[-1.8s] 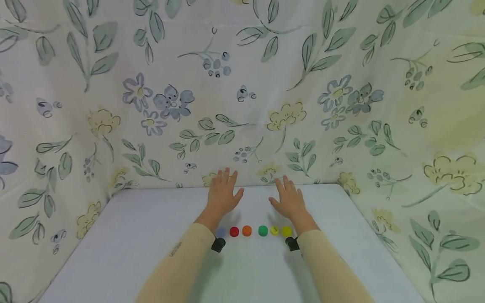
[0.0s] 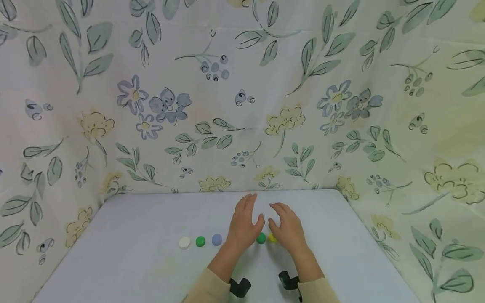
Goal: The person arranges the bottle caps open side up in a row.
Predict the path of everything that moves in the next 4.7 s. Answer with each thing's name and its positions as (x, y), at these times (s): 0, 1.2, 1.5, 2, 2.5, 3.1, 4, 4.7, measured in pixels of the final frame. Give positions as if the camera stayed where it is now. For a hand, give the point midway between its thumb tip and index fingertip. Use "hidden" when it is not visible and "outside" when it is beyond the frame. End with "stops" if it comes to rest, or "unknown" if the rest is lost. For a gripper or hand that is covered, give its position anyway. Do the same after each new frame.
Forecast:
left hand: (259, 205) (272, 214) (271, 214) (276, 222) (280, 226) (281, 229) (281, 239) (282, 239)
right hand: (270, 213) (281, 221) (283, 222) (283, 227) (285, 229) (286, 235) (289, 240) (289, 240)

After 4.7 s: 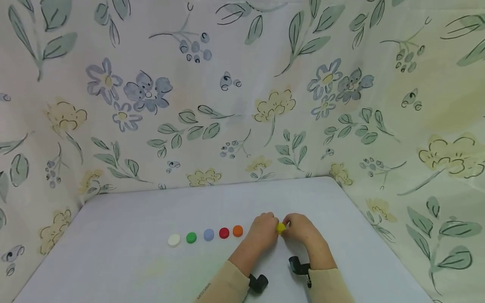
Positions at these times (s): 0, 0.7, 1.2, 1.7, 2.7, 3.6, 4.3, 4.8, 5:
right hand: (284, 231) (283, 227) (282, 225) (283, 221) (284, 221) (284, 228) stops

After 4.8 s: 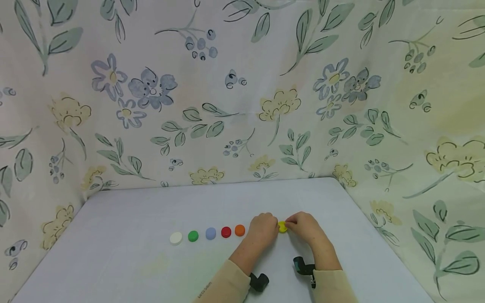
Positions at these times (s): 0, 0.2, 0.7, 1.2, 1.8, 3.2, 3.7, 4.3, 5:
left hand: (276, 229) (275, 229) (276, 229) (278, 226) (287, 228) (292, 233) (291, 231) stops
right hand: (286, 227) (286, 227) (289, 223) (293, 220) (299, 229) (300, 233) (300, 231) (300, 226) (300, 225)

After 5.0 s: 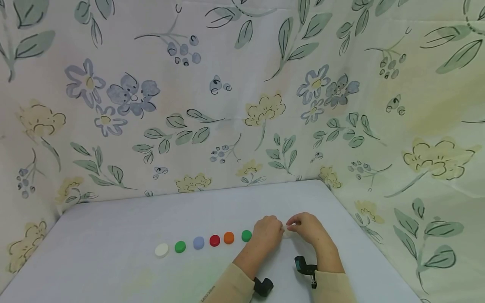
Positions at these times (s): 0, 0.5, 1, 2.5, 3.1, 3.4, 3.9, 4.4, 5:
left hand: (281, 232) (279, 233) (280, 231) (257, 225) (256, 235) stops
right hand: (288, 228) (289, 230) (290, 231) (263, 231) stops

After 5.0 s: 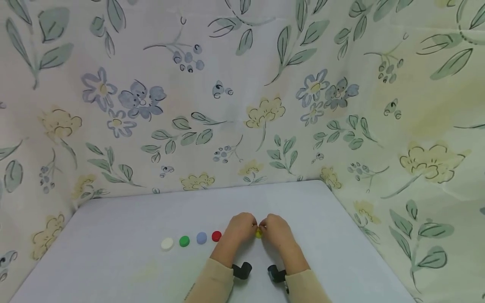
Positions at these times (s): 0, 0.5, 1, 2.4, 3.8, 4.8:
left hand: (255, 229) (253, 221) (245, 230) (244, 229) (241, 233) (235, 228)
right hand: (261, 230) (257, 228) (249, 232) (249, 230) (249, 234) (240, 228)

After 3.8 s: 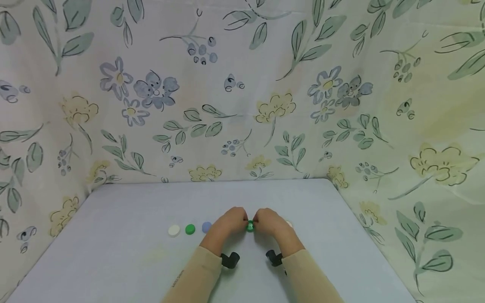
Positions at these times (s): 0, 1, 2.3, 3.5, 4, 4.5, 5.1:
left hand: (246, 226) (240, 221) (231, 228) (229, 227) (229, 226) (229, 223) (232, 232)
right hand: (254, 227) (245, 221) (238, 229) (237, 226) (238, 225) (237, 222) (240, 229)

